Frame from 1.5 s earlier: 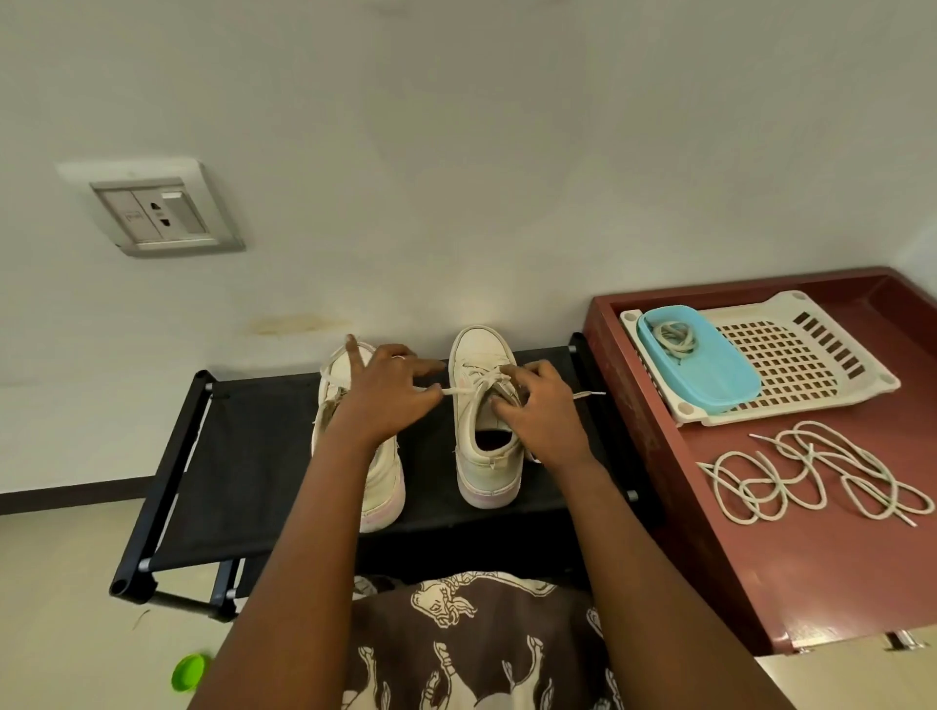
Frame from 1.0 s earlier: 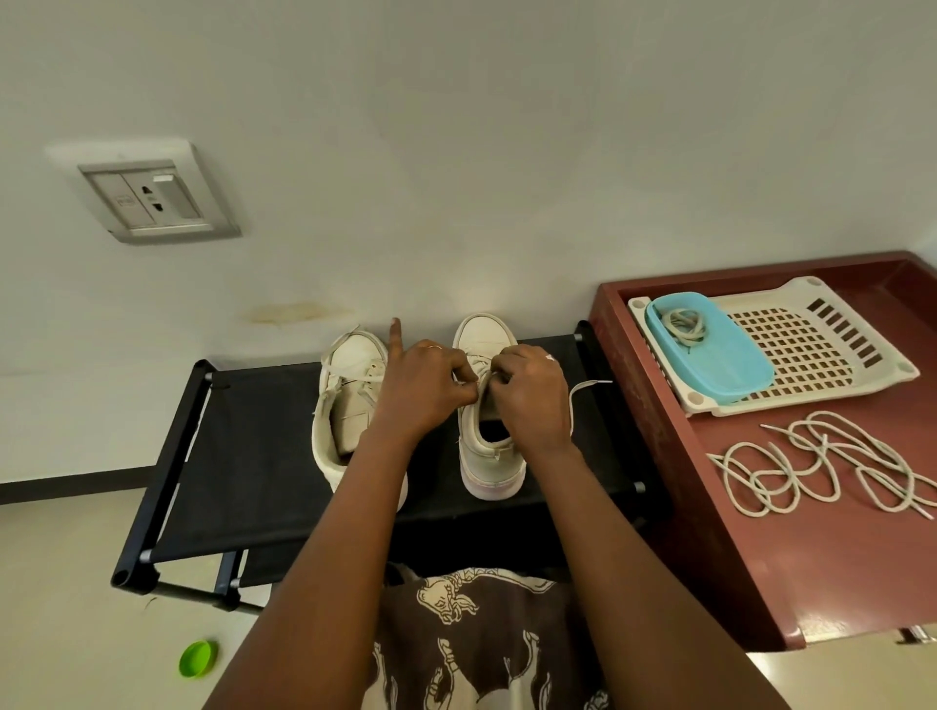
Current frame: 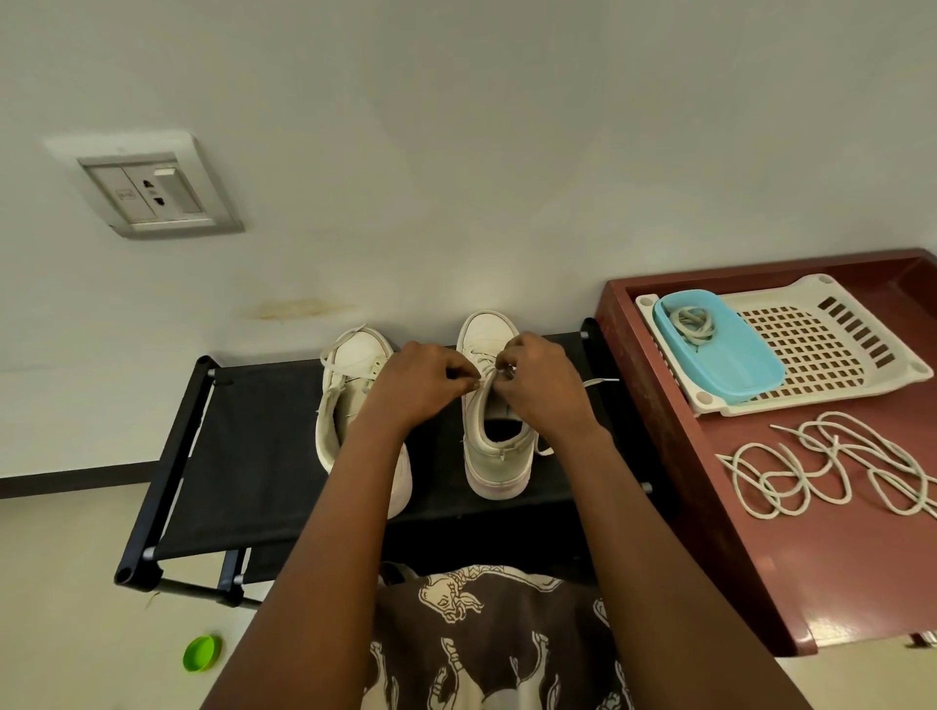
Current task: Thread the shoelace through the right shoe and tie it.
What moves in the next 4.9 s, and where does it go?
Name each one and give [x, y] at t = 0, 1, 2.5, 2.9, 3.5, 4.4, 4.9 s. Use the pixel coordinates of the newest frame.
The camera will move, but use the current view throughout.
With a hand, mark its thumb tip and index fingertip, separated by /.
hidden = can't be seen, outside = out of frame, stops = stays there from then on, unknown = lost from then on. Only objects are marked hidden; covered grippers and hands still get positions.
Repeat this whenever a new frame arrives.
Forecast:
flat white shoelace: [488, 370] [490, 371] [497, 366] [498, 365] [503, 364] [479, 337] [518, 230]
left hand: [475, 375]/[478, 369] [471, 387]/[472, 384] [479, 370]/[475, 381] [467, 368]/[475, 379] [494, 371]/[494, 385] [458, 284]/[475, 279] [457, 47]/[499, 34]
right hand: [504, 364]/[500, 358] [506, 371]/[499, 372] [502, 363]/[511, 370] [534, 359]/[531, 371] [522, 353]/[512, 367] [523, 270]/[514, 271] [567, 25]/[566, 27]

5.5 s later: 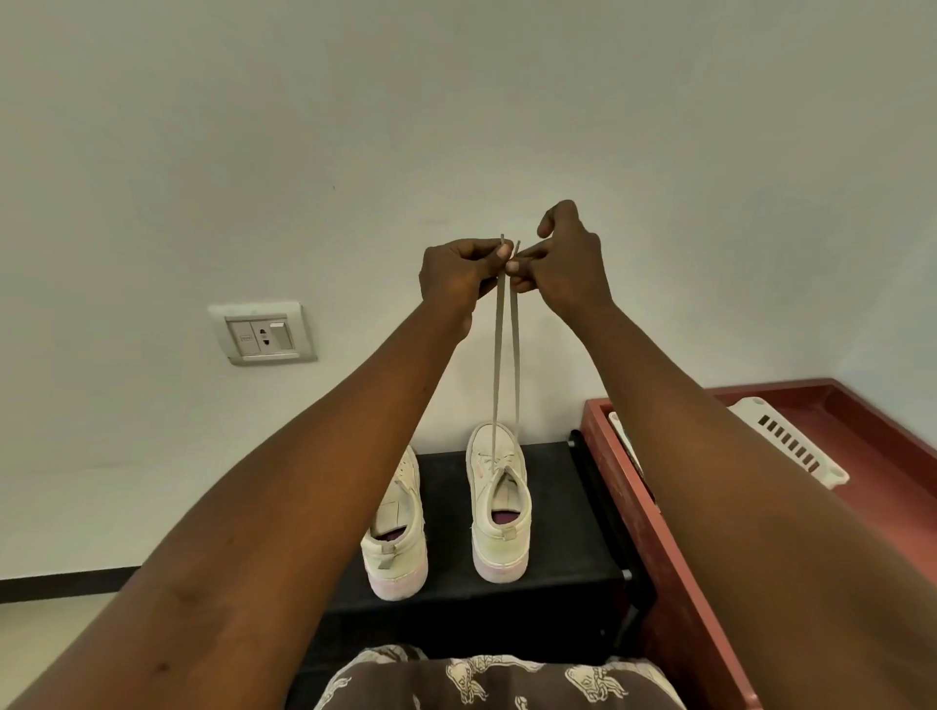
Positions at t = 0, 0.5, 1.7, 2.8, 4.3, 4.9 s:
flat white shoelace: [507, 359] [495, 360] [501, 463] [496, 449] [499, 458] [494, 452]
left hand: [503, 254]/[504, 246] [488, 255]/[489, 247] [465, 423]/[464, 424] [504, 461]/[512, 459] [513, 465]/[509, 437] [470, 413]/[490, 437]
right hand: [529, 261]/[544, 235] [520, 263]/[527, 235] [555, 426]/[560, 414] [489, 436]/[486, 433] [510, 456]/[497, 463] [510, 452]/[496, 462]

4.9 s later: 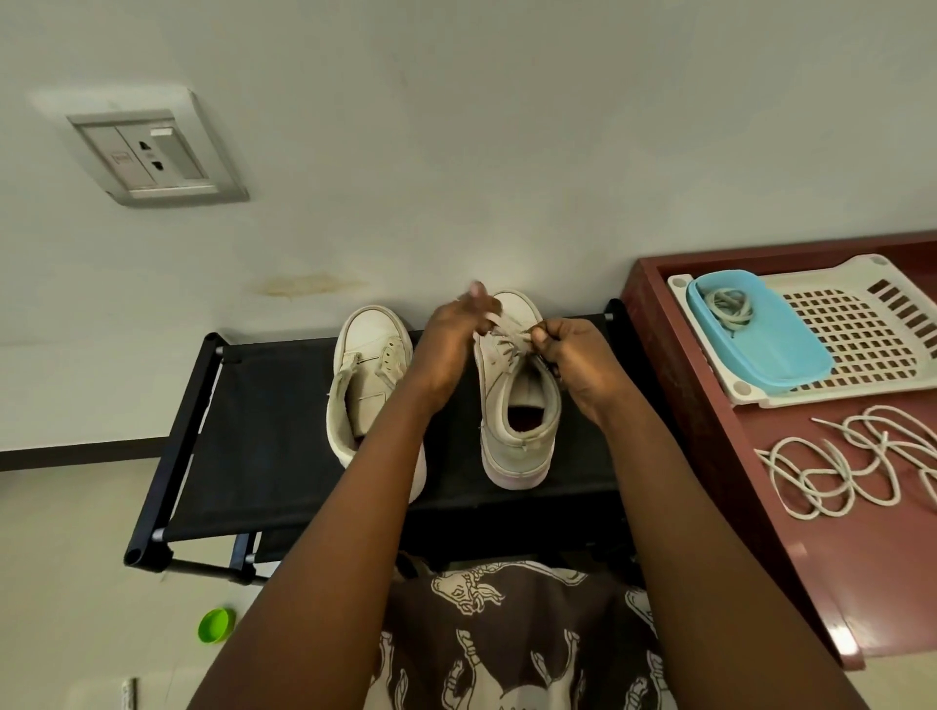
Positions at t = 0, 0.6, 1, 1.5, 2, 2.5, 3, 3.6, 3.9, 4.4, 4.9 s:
flat white shoelace: [512, 334] [503, 339] [527, 349] [526, 354] [531, 353] [526, 358] [527, 350] [530, 343] [532, 347] [528, 346] [526, 337]
left hand: [479, 279]/[508, 315] [395, 273]/[394, 322] [534, 363]/[528, 333] [499, 360]/[496, 352] [507, 361]/[508, 358] [501, 360]/[506, 360] [507, 315]/[525, 334] [517, 326]/[534, 330] [533, 338]/[537, 336] [521, 325]/[532, 337] [518, 324]/[528, 339]
right hand: [533, 332]/[514, 347] [537, 331]/[525, 348] [535, 335]/[520, 342] [562, 338]/[561, 333] [597, 357]/[588, 356] [553, 345]/[550, 341] [552, 329]/[542, 336] [521, 325]/[527, 306] [516, 315]/[525, 299] [528, 339]/[531, 322] [547, 330]/[537, 328]

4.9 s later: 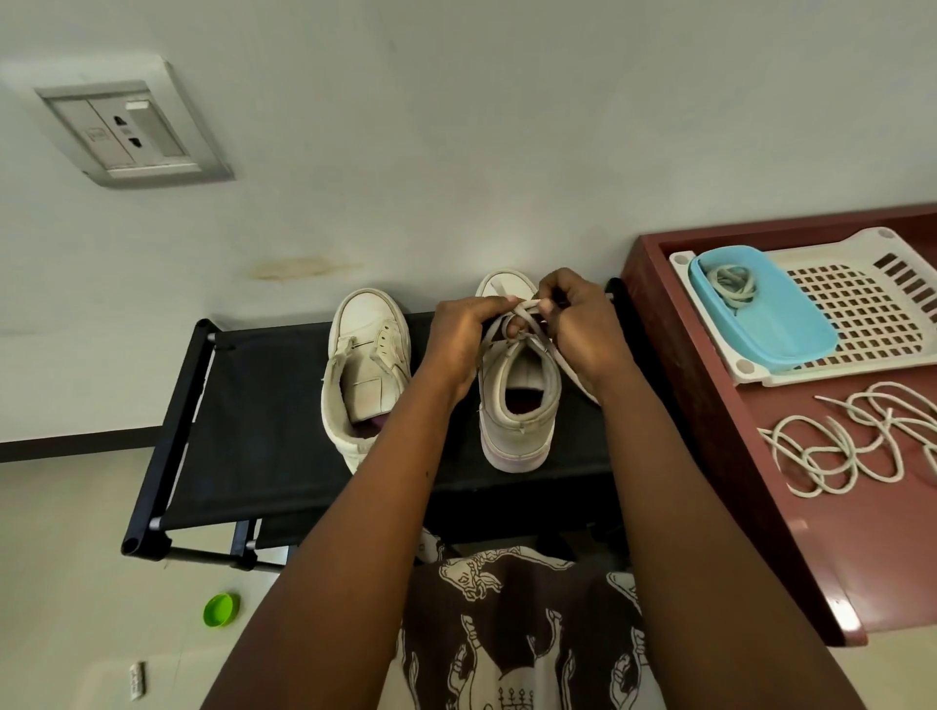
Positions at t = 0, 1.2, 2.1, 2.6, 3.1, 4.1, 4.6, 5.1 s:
flat white shoelace: [524, 318] [517, 320] [532, 329] [522, 334] [521, 337] [527, 329] stops
left hand: [515, 305]/[526, 320] [524, 320]/[512, 327] [517, 328]/[524, 326] [496, 339]/[513, 345] [468, 363]/[498, 331] [502, 289]/[520, 308] [510, 281]/[526, 295] [522, 289]/[533, 298]
right hand: [545, 310]/[535, 308] [543, 314]/[531, 318] [542, 337]/[534, 321] [561, 306]/[550, 311] [581, 304]/[576, 291] [570, 315]/[557, 308] [532, 302]/[525, 282] [526, 305]/[546, 288]

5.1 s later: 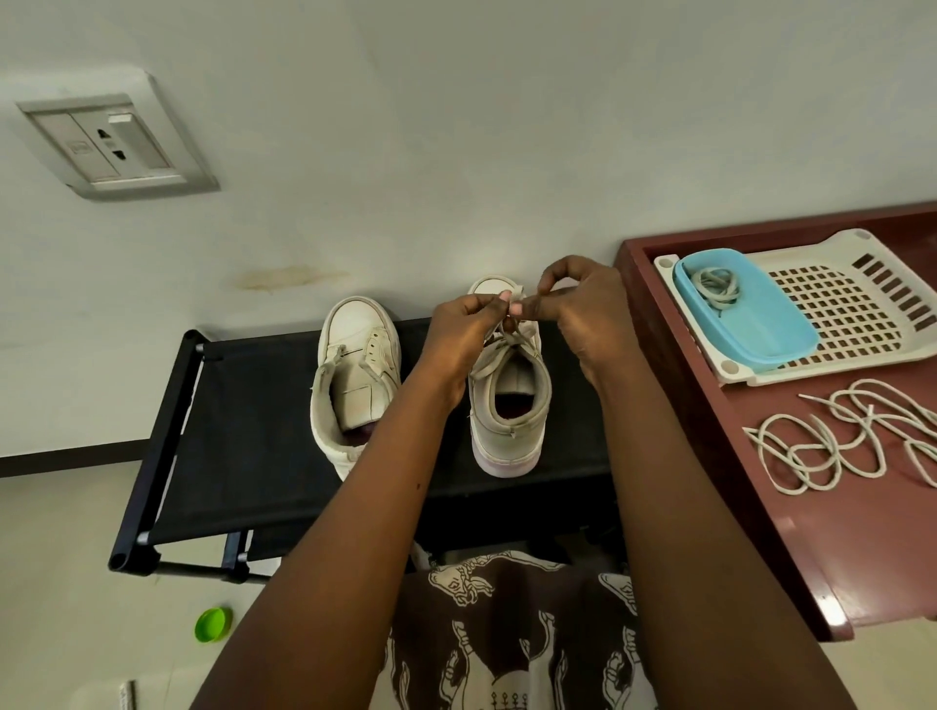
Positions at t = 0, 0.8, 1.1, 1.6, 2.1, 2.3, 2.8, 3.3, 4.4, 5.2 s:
left hand: [509, 295]/[520, 304] [516, 314]/[519, 305] [506, 307]/[515, 312] [508, 311]/[519, 318] [505, 312]/[517, 314] [507, 318]/[513, 318] [505, 313]/[509, 322] [511, 323]/[511, 321] [476, 321]/[483, 319] [463, 344]/[479, 347]
right hand: [513, 311]/[532, 294] [514, 303]/[511, 294] [519, 317]/[518, 306] [522, 311]/[515, 305] [519, 298]/[514, 298] [514, 329]/[513, 317] [526, 310]/[514, 312] [522, 324]/[506, 330] [520, 340]/[517, 331] [537, 338]/[537, 335]

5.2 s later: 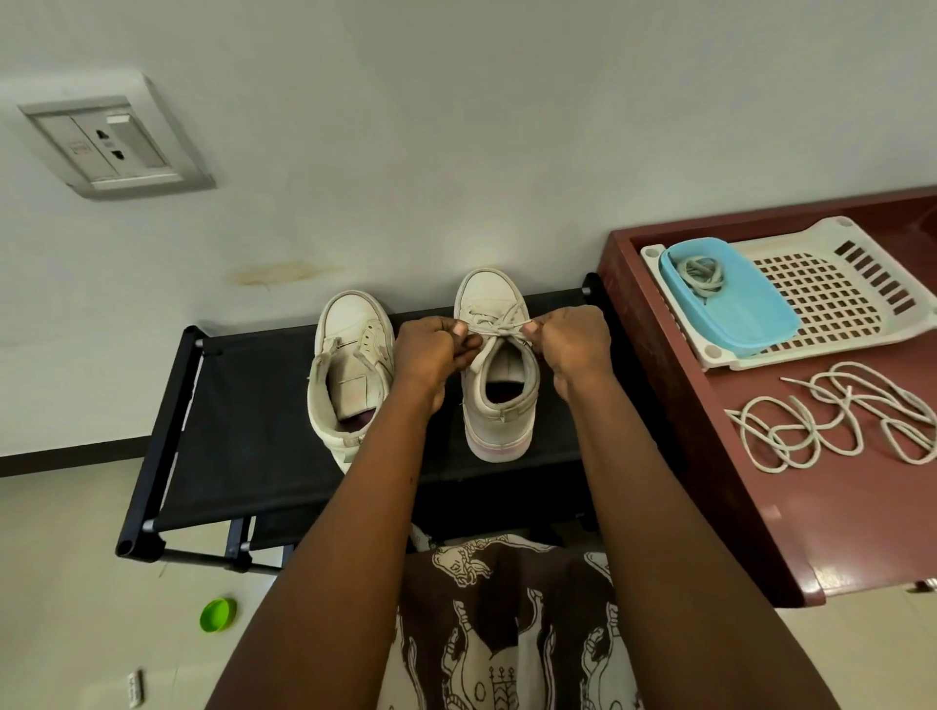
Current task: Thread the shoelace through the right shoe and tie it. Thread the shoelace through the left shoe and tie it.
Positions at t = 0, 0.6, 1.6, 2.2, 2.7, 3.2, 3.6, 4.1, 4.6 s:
white laced sneaker: [498, 366] [498, 366] [498, 366] [498, 366] [501, 366] [523, 359] [515, 347] stops
flat white shoelace: [501, 331] [506, 312] stops
coiled off-white shoelace: [700, 275] hidden [704, 243] [440, 284] [459, 336] [435, 311] [421, 307] [444, 377] [431, 394]
left hand: [455, 334]/[471, 337] [579, 250]/[594, 234] [624, 225]/[634, 212] [434, 278]/[456, 275] [445, 353]/[470, 331] [437, 319]/[448, 290] [411, 324]/[428, 299] [371, 315]/[385, 270] [358, 329]/[359, 321]
right hand: [526, 327]/[528, 324] [663, 266]/[648, 269] [705, 239]/[708, 248] [490, 265]/[493, 282] [546, 350]/[538, 354] [551, 280]/[548, 301] [487, 270]/[477, 260] [400, 269]/[391, 264] [383, 304]/[377, 304]

